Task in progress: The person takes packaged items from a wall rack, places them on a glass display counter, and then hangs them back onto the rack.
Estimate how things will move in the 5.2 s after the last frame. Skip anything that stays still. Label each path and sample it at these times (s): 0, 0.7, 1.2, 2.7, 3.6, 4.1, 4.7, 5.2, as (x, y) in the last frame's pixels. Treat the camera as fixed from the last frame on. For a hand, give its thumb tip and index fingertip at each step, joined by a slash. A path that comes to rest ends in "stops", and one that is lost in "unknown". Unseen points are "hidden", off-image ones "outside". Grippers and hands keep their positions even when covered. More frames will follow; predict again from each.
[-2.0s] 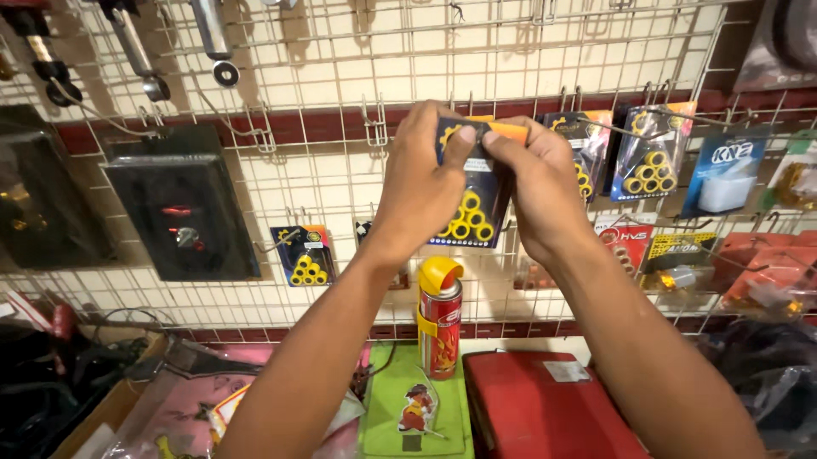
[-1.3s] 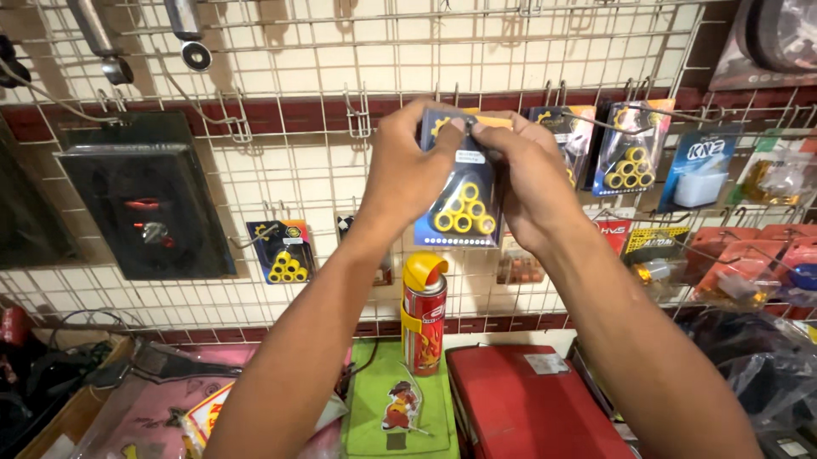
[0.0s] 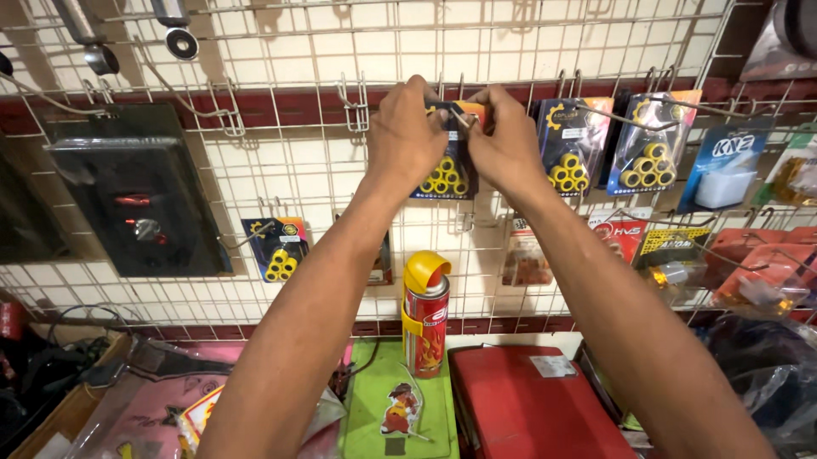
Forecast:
left hand: (441, 117)/(428, 102) (442, 128)/(419, 95) (444, 154)/(410, 101) outside outside unknown
right hand: (464, 120)/(472, 107) (471, 129)/(489, 97) (474, 149)/(496, 119) outside outside unknown

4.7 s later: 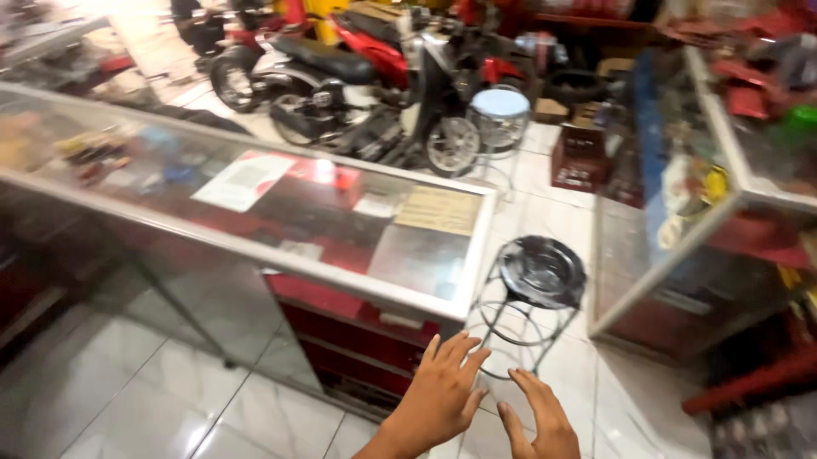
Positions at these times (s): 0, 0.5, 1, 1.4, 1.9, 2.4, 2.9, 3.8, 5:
blue blister pack of yellow rollers: hidden (68, 78) (68, 78) (68, 78) (68, 78) (68, 78) (68, 78) (68, 78) (49, 83)
left hand: (484, 395)/(486, 355) (338, 320)/(334, 285) (268, 244)/(256, 220) (203, 239)/(183, 223) (158, 241)/(131, 226) (128, 227)/(104, 213) (58, 207)/(39, 194) outside (40, 83)/(37, 73)
right hand: (504, 408)/(514, 373) (367, 329)/(371, 299) (293, 257)/(286, 231) (220, 237)/(204, 216) (154, 218)/(141, 203) (129, 204)/(117, 187) (60, 188)/(51, 171) (19, 124)/(17, 109) (47, 90)/(53, 79)

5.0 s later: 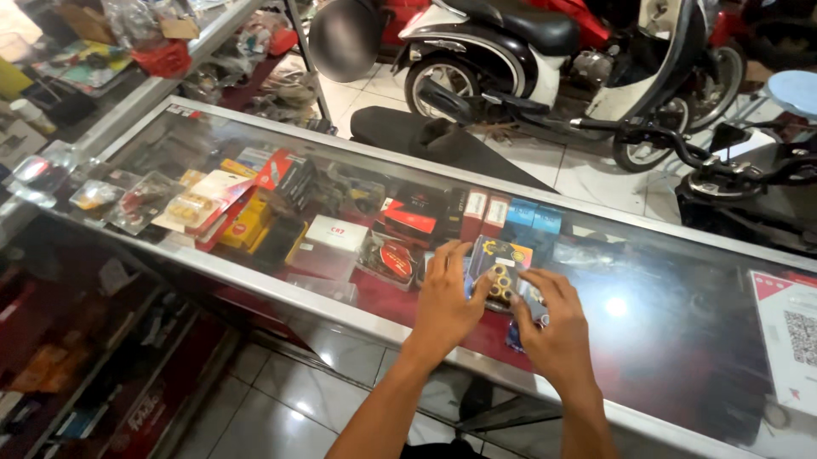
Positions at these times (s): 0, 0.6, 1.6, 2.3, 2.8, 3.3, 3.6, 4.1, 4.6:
blue blister pack of yellow rollers: (499, 272) (523, 261) (472, 399) outside outside outside outside outside outside
left hand: (491, 277)/(469, 244) (511, 256)/(493, 235) (456, 354)/(460, 345) outside outside outside unknown
right hand: (516, 299)/(523, 273) (517, 266)/(532, 245) (468, 360)/(481, 344) outside outside outside unknown

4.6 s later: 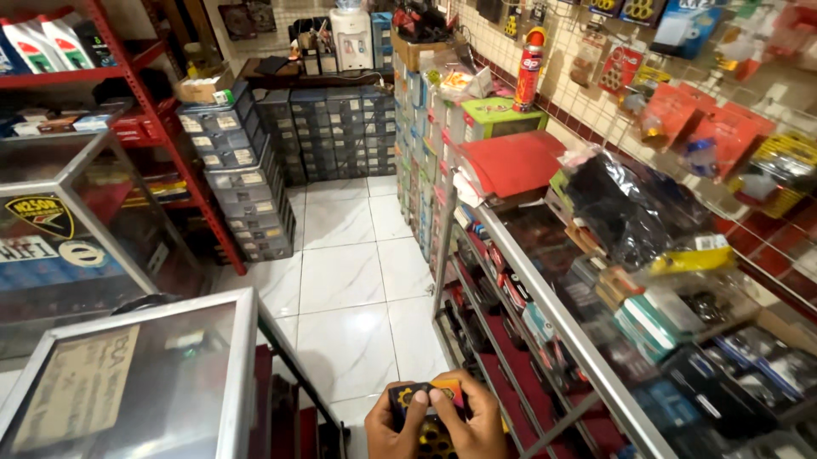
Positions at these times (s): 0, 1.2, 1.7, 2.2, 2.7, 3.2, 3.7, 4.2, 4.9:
blue blister pack of yellow rollers: (430, 422) (438, 180) (399, 131) (362, 112) (367, 86) (394, 57) (418, 51) outside outside
left hand: (422, 393)/(424, 391) (439, 185)/(439, 190) (405, 140)/(407, 144) (371, 126)/(372, 129) (372, 100)/(373, 103) (402, 70)/(403, 72) (429, 60)/(430, 62) outside outside
right hand: (435, 392)/(433, 390) (447, 191)/(447, 189) (412, 143)/(412, 143) (375, 125)/(376, 126) (377, 100)/(378, 100) (408, 76)/(409, 76) (437, 75)/(440, 74) (447, 8)/(450, 8) outside

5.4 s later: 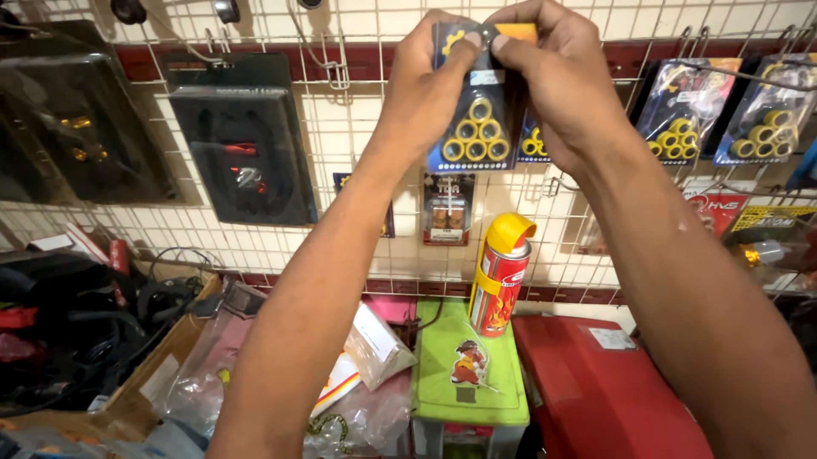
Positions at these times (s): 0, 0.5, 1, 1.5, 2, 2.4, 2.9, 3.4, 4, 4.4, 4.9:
blue blister pack of yellow rollers: (477, 97) (465, 100) (458, 91) (458, 90) (461, 91) (464, 92) (465, 95) (495, 100) hidden hidden hidden
left hand: (476, 37)/(476, 38) (461, 54)/(455, 52) (456, 54)/(446, 39) (462, 57)/(464, 45) (461, 58)/(460, 50) (443, 91)/(459, 51) (438, 145)/(442, 91) (427, 276)/(426, 230) outside outside outside
right hand: (496, 42)/(492, 28) (478, 61)/(483, 48) (470, 105)/(468, 73) (474, 123)/(462, 74) (478, 122)/(466, 78) (478, 131)/(466, 82) (472, 164)/(471, 103) (480, 307)/(489, 238) outside outside outside

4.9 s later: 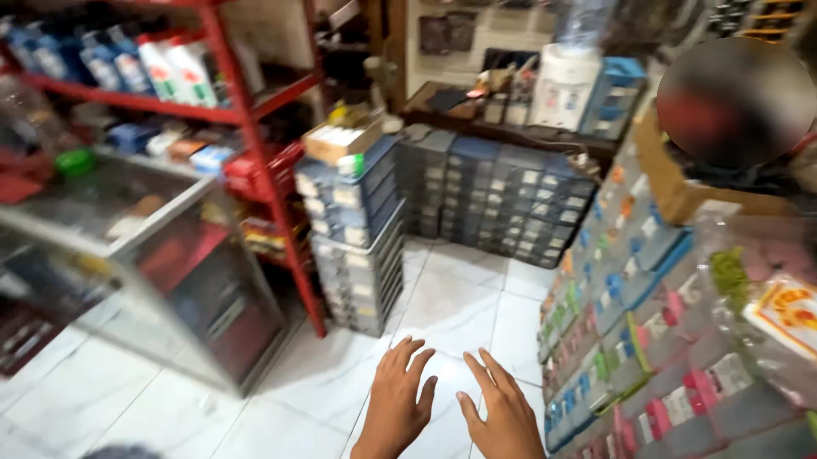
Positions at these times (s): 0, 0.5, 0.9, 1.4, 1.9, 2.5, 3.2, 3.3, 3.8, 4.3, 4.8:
left hand: (431, 385)/(430, 356) outside outside unknown
right hand: (461, 396)/(467, 352) outside outside outside unknown

